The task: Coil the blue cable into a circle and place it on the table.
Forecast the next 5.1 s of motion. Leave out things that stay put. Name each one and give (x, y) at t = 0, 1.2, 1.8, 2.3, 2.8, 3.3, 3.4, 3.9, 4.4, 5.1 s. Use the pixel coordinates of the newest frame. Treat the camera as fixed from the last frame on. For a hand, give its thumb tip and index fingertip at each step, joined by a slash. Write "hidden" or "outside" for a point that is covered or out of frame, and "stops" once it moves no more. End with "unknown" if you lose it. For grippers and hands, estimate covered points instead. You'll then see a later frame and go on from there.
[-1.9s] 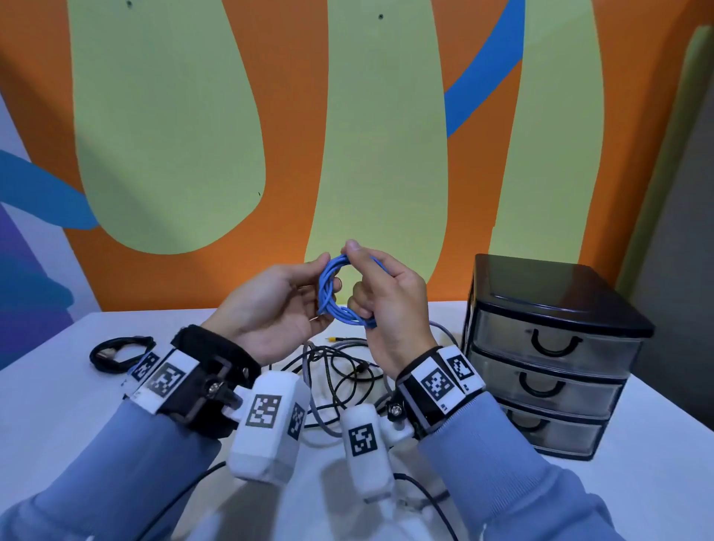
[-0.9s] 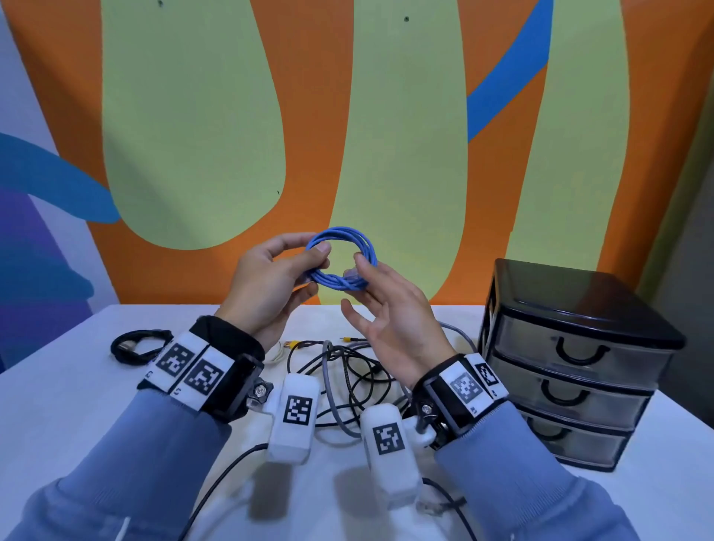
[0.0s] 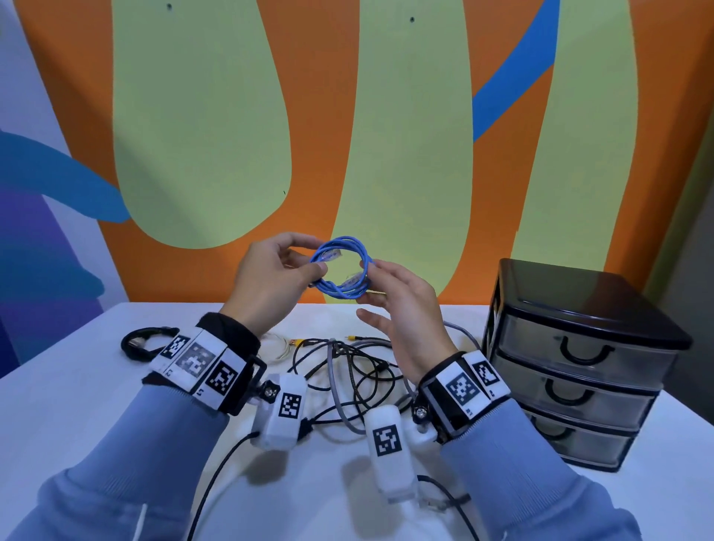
blue network cable: (340, 268) (320, 300) (329, 303) (353, 299) (366, 296) (359, 299) (358, 300) (358, 299) (397, 286) (361, 294)
left hand: (325, 264)/(323, 247) (306, 277)/(301, 272) (305, 271)/(310, 268) (336, 270)/(331, 258) (322, 270)/(333, 272) (319, 280)/(310, 271) (322, 282)/(305, 266) (352, 310)/(335, 320) (344, 276)/(351, 264) (345, 279)/(348, 235)
right hand: (370, 266)/(359, 266) (342, 287)/(328, 277) (344, 269)/(344, 281) (368, 261)/(351, 278) (383, 265)/(370, 270) (370, 260)/(357, 269) (371, 261)/(357, 268) (377, 262)/(366, 271) (425, 261)/(412, 267) (369, 265)/(362, 268)

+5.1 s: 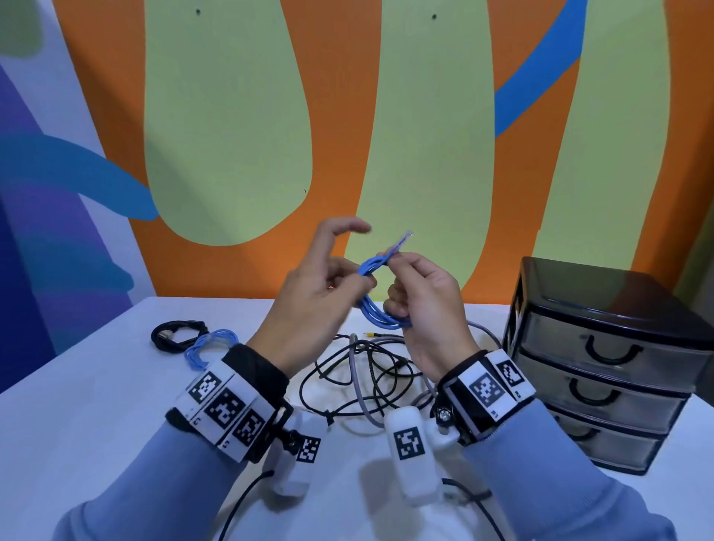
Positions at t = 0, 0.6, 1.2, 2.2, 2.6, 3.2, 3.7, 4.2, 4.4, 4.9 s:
blue network cable: (383, 290) (370, 303) (380, 284) (382, 305) (372, 311) (367, 307) (341, 287) (346, 287) (340, 290) (270, 269)
left hand: (368, 275)/(371, 232) (366, 257)/(365, 246) (332, 269)/(339, 271) (357, 286)/(369, 262) (370, 263)/(357, 268) (356, 293)/(364, 263) (334, 271)/(328, 259) (336, 279)/(329, 265) (331, 280)/(324, 267) (256, 258)/(257, 252)
right hand: (390, 262)/(383, 265) (385, 259)/(373, 272) (396, 241)/(382, 249) (381, 265)/(376, 274) (377, 267)/(370, 276) (397, 251)/(361, 270) (356, 290)/(379, 279) (373, 292)/(377, 269) (376, 294)/(370, 280) (338, 337)/(347, 353)

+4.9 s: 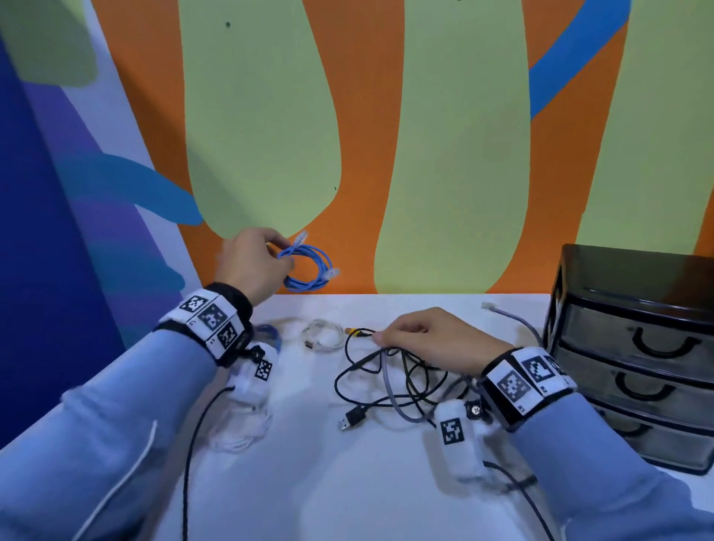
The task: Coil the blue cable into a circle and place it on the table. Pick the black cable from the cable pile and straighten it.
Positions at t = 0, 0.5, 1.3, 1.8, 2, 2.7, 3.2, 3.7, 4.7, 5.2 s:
blue network cable: (305, 268) (286, 317) (290, 317) stops
black USB cable: (390, 379) (400, 367) (406, 235) (380, 224) (395, 220) (373, 262) (406, 258) (332, 223) (386, 252) (366, 231)
gray network cable: (387, 385) (417, 377) (417, 358) (405, 373) (405, 373) (405, 373) (405, 373) (427, 335) (422, 338) (419, 317)
black cable with yellow plugs: (413, 366) (407, 339) (403, 329) (436, 351) stops
left hand: (291, 257)/(292, 252) (277, 312)/(259, 309) (351, 181)/(367, 202) (309, 236)/(316, 246) (362, 258)/(361, 258) (302, 233)/(312, 250) (397, 242)/(406, 237) (208, 175)/(238, 206) (355, 203)/(356, 227) (319, 209)/(329, 234)
right hand: (372, 331)/(381, 347) (414, 316)/(411, 335) (405, 294)/(394, 276) (445, 235)/(440, 236) (434, 239)/(420, 243) (441, 255)/(433, 292) (409, 267)/(416, 272) (427, 266)/(435, 276) (392, 321)/(386, 306) (421, 263)/(399, 254)

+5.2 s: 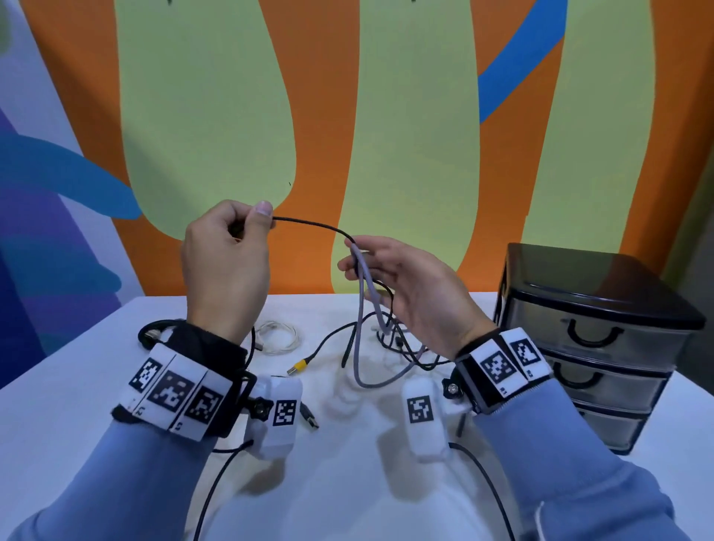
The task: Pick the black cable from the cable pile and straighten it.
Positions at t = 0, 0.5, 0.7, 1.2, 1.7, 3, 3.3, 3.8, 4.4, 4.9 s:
black USB cable: (312, 223) (334, 242) (340, 263) (336, 254) (290, 236) (370, 243) (306, 223) (350, 267) (245, 275) (369, 271)
gray network cable: (366, 312) (375, 315) (374, 314) (379, 304) (369, 329) (373, 298) (380, 290) (400, 274) (383, 298) (375, 289)
left hand: (265, 200)/(276, 228) (285, 237)/(337, 216) (311, 256)/(360, 240) (323, 234)/(320, 253) (218, 163)/(238, 180) (323, 214)/(323, 215) (215, 165)/(215, 156) (326, 282)/(327, 303) (378, 300)/(378, 310) (360, 248)/(353, 259)
right hand: (373, 259)/(350, 250) (353, 288)/(340, 278) (348, 285)/(331, 278) (344, 287)/(338, 267) (366, 322)/(332, 309) (404, 274)/(391, 280) (399, 279)/(399, 290) (390, 270)/(392, 299) (379, 275)/(388, 303) (381, 278)/(381, 297)

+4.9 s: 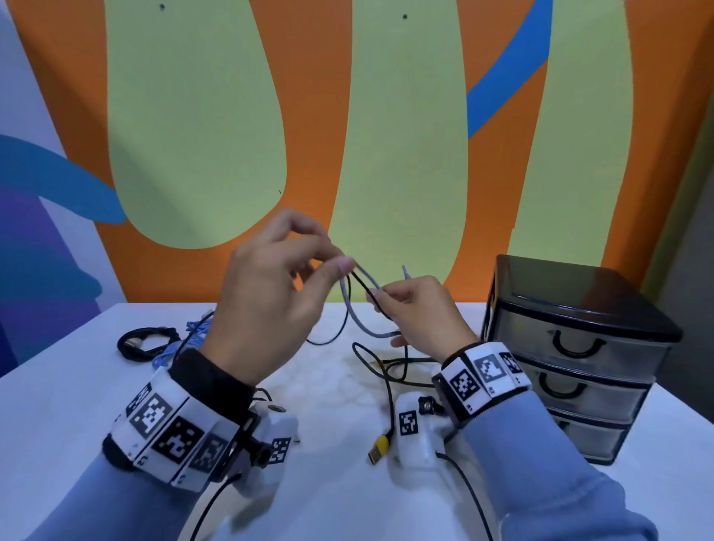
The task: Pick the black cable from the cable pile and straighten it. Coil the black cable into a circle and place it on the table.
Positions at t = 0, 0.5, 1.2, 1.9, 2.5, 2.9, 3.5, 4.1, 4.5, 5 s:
black USB cable: (357, 281) (329, 235) (317, 247) (347, 228) (362, 289) (356, 245) (343, 264) (387, 283) (368, 265) (365, 301)
gray network cable: (363, 301) (398, 247) (357, 351) stops
left hand: (348, 258)/(341, 270) (264, 202)/(267, 229) (243, 175)/(255, 204) (311, 228)/(320, 236) (369, 301)/(360, 309) (357, 250)/(364, 294) (291, 213)/(285, 234) (363, 274)/(355, 285) (337, 257)/(330, 286) (342, 261)/(333, 253)
right hand: (370, 288)/(369, 307) (427, 247)/(418, 264) (409, 241)/(417, 222) (376, 234)/(341, 253) (363, 246)/(339, 253) (391, 214)/(346, 206) (357, 261)/(321, 282) (394, 243)/(379, 232) (388, 232)/(365, 237) (349, 268)/(329, 286)

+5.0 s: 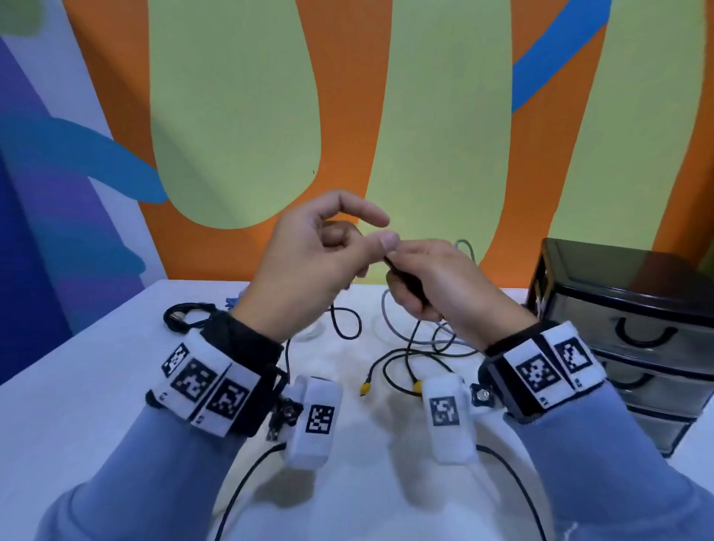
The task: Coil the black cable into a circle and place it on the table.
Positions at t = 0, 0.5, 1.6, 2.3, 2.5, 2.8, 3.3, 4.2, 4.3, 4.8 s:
black USB cable: (407, 280) (453, 233) (402, 259) (391, 247) (391, 258) (395, 261) (401, 259) (421, 252) (423, 251) (384, 256)
left hand: (387, 238)/(377, 230) (425, 299)/(426, 281) (384, 225)/(382, 230) (359, 241)/(387, 249) (391, 272)/(389, 260) (402, 267)/(410, 229) (366, 237)/(380, 229) (378, 235)/(399, 221) (379, 244)/(387, 224) (371, 256)/(374, 260)
right hand: (391, 247)/(370, 265) (472, 195)/(441, 184) (420, 214)/(431, 245) (419, 204)/(409, 249) (413, 213)/(414, 261) (418, 215)/(409, 249) (416, 216)/(407, 250) (431, 212)/(421, 248) (442, 209)/(435, 247) (414, 217)/(404, 249)

